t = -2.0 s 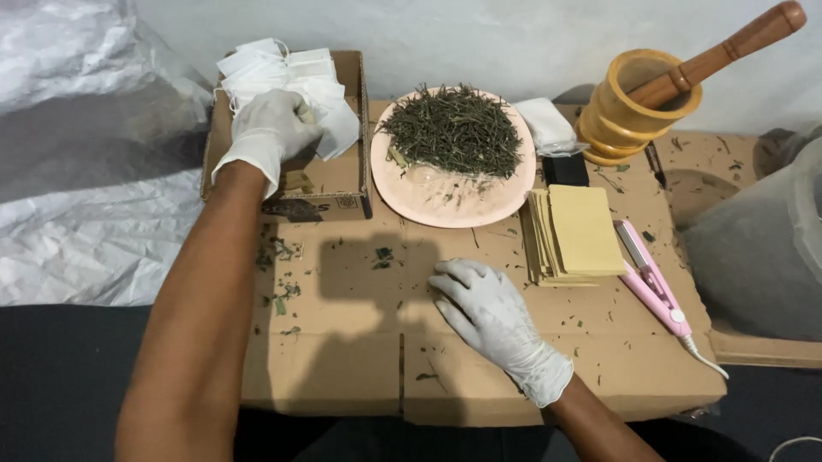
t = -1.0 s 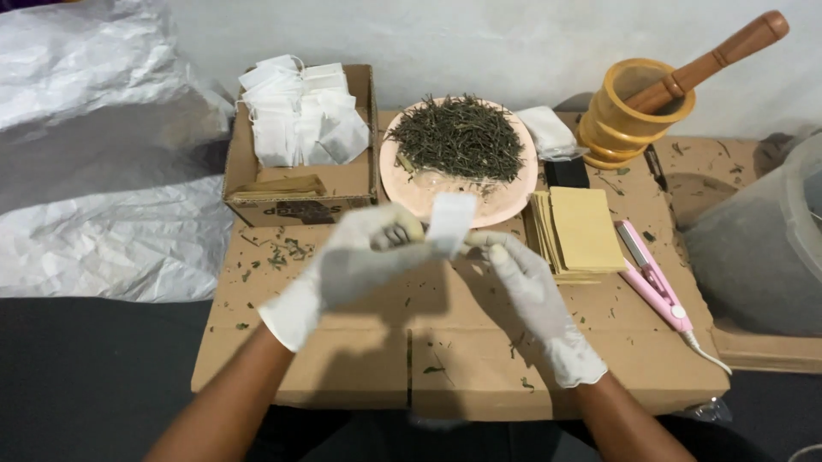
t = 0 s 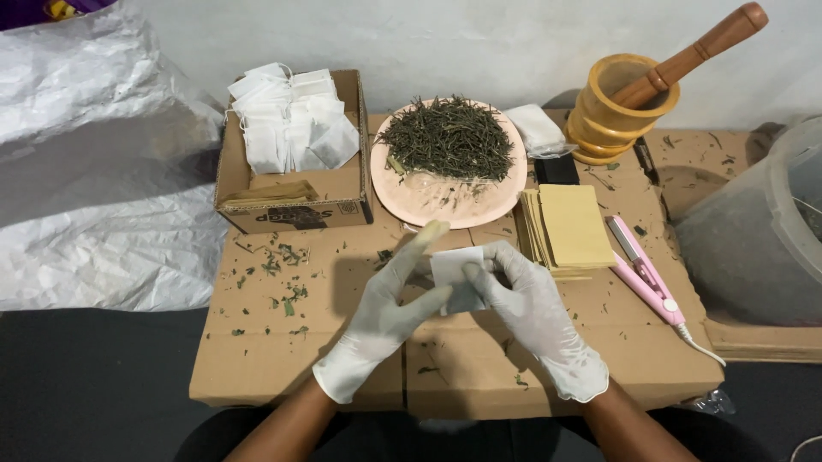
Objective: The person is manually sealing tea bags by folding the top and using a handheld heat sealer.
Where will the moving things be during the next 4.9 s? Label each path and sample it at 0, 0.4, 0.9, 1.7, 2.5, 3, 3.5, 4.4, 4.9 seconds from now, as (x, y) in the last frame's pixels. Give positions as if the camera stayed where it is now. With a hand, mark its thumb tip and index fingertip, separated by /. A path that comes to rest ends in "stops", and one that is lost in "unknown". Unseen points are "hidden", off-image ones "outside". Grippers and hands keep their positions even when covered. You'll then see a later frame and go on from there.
white tea bag: (459, 278) (449, 277) (430, 262) (457, 285) (496, 328) (502, 329) (503, 329) hidden hidden
pink handheld heat sealer: (646, 273) (646, 273) (641, 271) (677, 286) (527, 312) (527, 311) (525, 311) (512, 315) (503, 306)
left hand: (452, 293)/(440, 223) (449, 291)/(431, 222) (427, 271)/(403, 212) (451, 299)/(440, 230) (485, 329)/(488, 266) (496, 329)/(496, 263) (490, 328)/(496, 265) (475, 327)/(478, 289) (472, 321)/(476, 281)
right hand: (464, 271)/(462, 267) (479, 282)/(471, 258) (611, 275)/(648, 260) (681, 314)/(674, 256) (521, 330)/(512, 300) (517, 326)/(513, 298) (516, 323)/(513, 296) (510, 331)/(501, 303) (499, 322)/(489, 284)

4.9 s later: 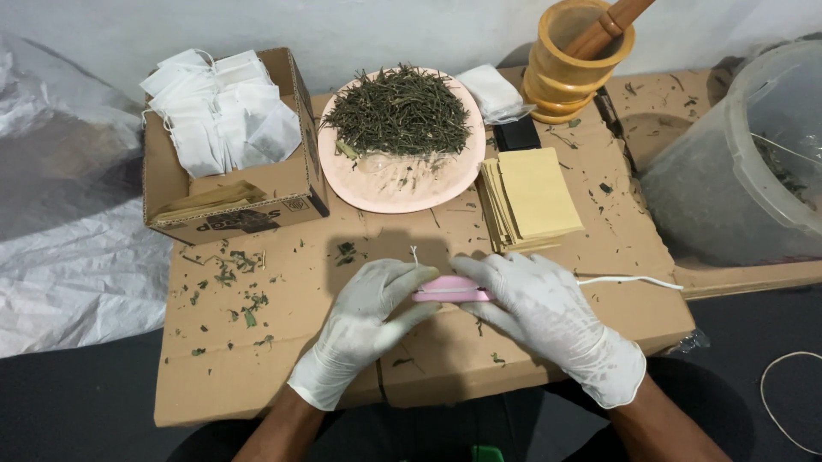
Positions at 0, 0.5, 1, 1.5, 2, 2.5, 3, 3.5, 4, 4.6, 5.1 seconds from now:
white tea bag: hidden hidden hidden (423, 281) (438, 277) (439, 277) (438, 278) (435, 278) (433, 275) (430, 283) (429, 285)
pink handheld heat sealer: (467, 290) (463, 286) (460, 287) (469, 275) (469, 262) (468, 259) (466, 260) (459, 260) stops
left hand: (436, 311)/(434, 269) (435, 304)/(432, 265) (440, 308)/(429, 243) (437, 301)/(419, 226) (436, 275)/(419, 250) (437, 284)/(434, 286) (444, 287)/(419, 309) (434, 284)/(431, 296) (428, 281)/(430, 285) (444, 281)/(442, 292) (451, 281)/(437, 303)
right hand: (467, 306)/(453, 268) (462, 301)/(449, 270) (461, 302)/(444, 270) (456, 298)/(447, 280) (463, 272)/(448, 267) (461, 272)/(447, 260) (465, 271)/(450, 262) (453, 278)/(443, 272) (451, 279)/(441, 267) (451, 281)/(441, 269) (443, 283)/(435, 265)

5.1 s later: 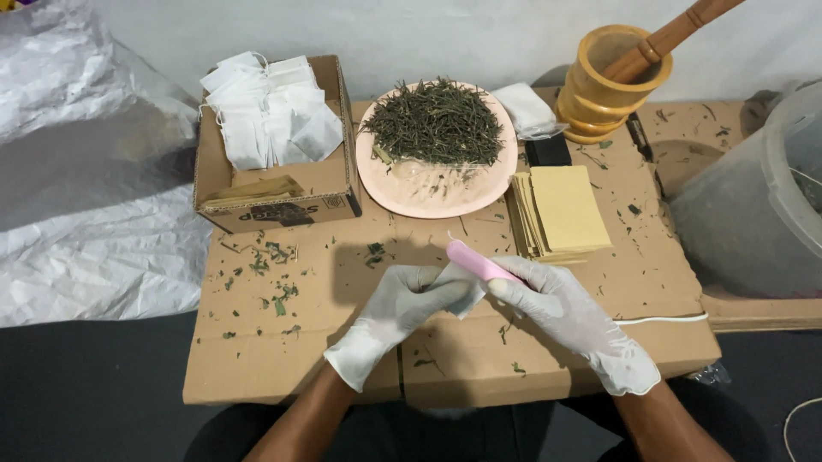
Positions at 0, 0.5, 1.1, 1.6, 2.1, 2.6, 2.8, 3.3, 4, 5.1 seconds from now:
left hand: (482, 285)/(467, 305) (476, 281)/(463, 301) (469, 287)/(443, 305) (470, 287)/(475, 286) stops
right hand: (475, 286)/(466, 269) (471, 292)/(462, 272) (487, 293)/(481, 262) (492, 289)/(485, 261) (490, 288)/(480, 266) (491, 290)/(482, 263) (491, 289)/(482, 266) (491, 291)/(484, 263) stops

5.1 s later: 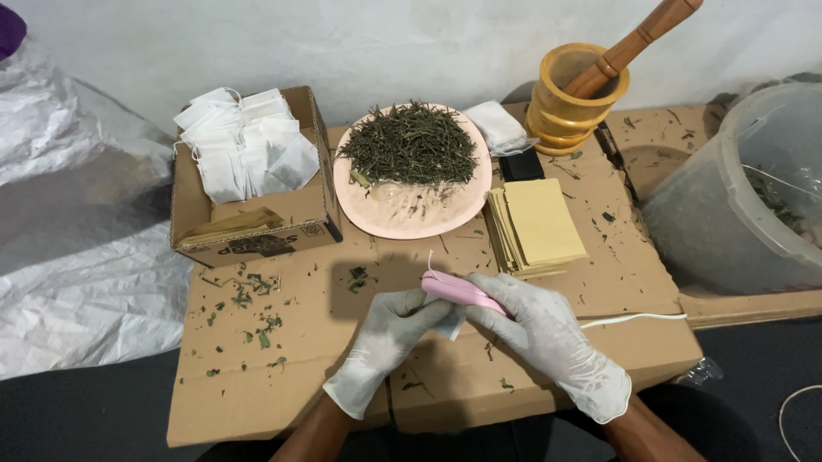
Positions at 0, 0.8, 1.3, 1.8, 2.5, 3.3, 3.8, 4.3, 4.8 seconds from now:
left hand: (452, 300)/(460, 303) (452, 301)/(460, 295) (452, 301)/(461, 304) (453, 302)/(454, 317) (455, 300)/(462, 311) (466, 301)/(456, 327) (471, 303)/(467, 322) (473, 301)/(467, 320) (459, 304)/(463, 303)
right hand: (470, 308)/(464, 278) (470, 307)/(463, 280) (469, 308)/(464, 278) (471, 310)/(468, 276) (470, 310)/(454, 291) (472, 312)/(459, 299) (473, 313)/(460, 296) (469, 310)/(455, 298) (458, 314)/(441, 300)

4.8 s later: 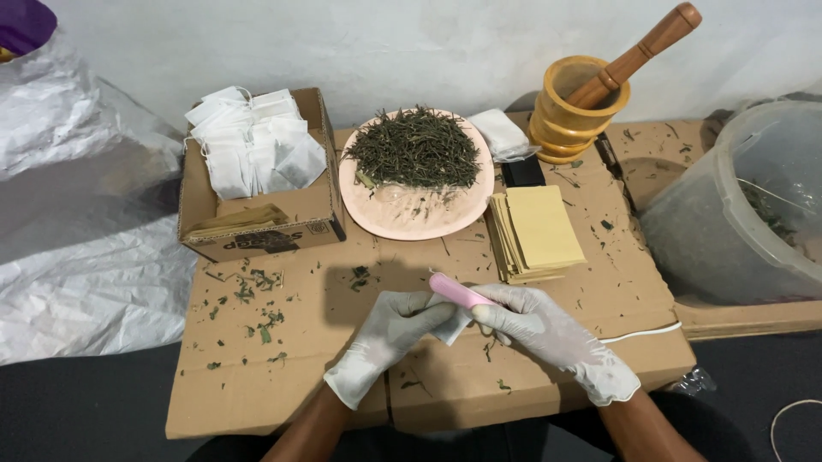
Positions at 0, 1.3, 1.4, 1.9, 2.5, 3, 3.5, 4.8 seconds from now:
white tea bag: (450, 320) (445, 320) (445, 321) (440, 315) (359, 268) (366, 274) stops
pink handheld heat sealer: (473, 299) (461, 302) (461, 303) (462, 307) (450, 294) (447, 297) (450, 304) (453, 311)
left hand: (460, 303)/(464, 303) (455, 310)/(455, 318) (458, 312)/(459, 318) (445, 306)/(446, 313) (365, 265)/(365, 291) (374, 261)/(372, 294) (376, 264)/(363, 301) (386, 262)/(377, 299)
right hand: (459, 311)/(442, 298) (465, 312)/(454, 295) (465, 312)/(454, 296) (458, 320)/(451, 294) (438, 317)/(442, 260) (447, 318)/(442, 271) (437, 326)/(440, 270) (575, 255)/(561, 248)

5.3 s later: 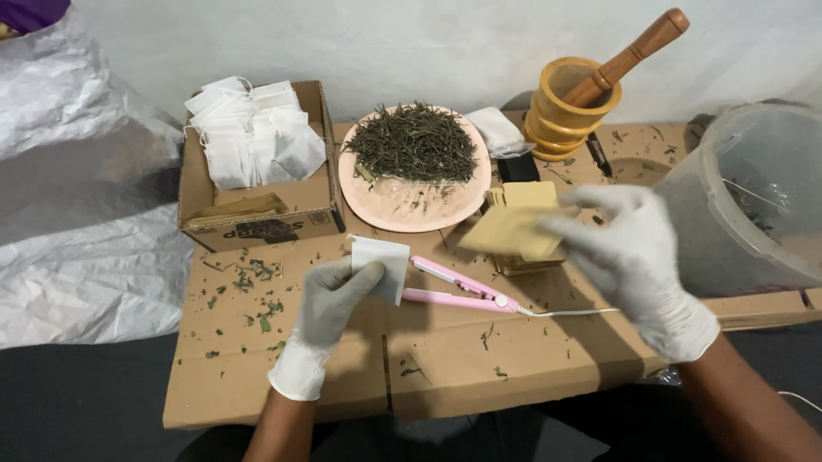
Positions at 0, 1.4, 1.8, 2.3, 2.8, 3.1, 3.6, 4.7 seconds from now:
white tea bag: (380, 269) (421, 307) (411, 310) (417, 310) (451, 261) (461, 271) (435, 318) (446, 326)
tan paper sachet: (512, 232) (418, 335) (423, 329) (424, 331) (393, 288) (384, 289) (398, 288) (415, 306)
left hand: (379, 269)/(385, 285) (420, 310)/(421, 313) (420, 310)/(419, 308) (420, 308)/(428, 301) (385, 278)/(385, 272) (366, 258)/(374, 278) (389, 277)/(387, 277) (403, 293)/(396, 304)
right hand: (554, 229)/(536, 216) (430, 304)/(409, 266) (424, 297)/(427, 286) (424, 297)/(426, 285) (464, 251)/(459, 215) (471, 258)/(461, 249) (427, 297)/(422, 283) (418, 296)/(436, 318)

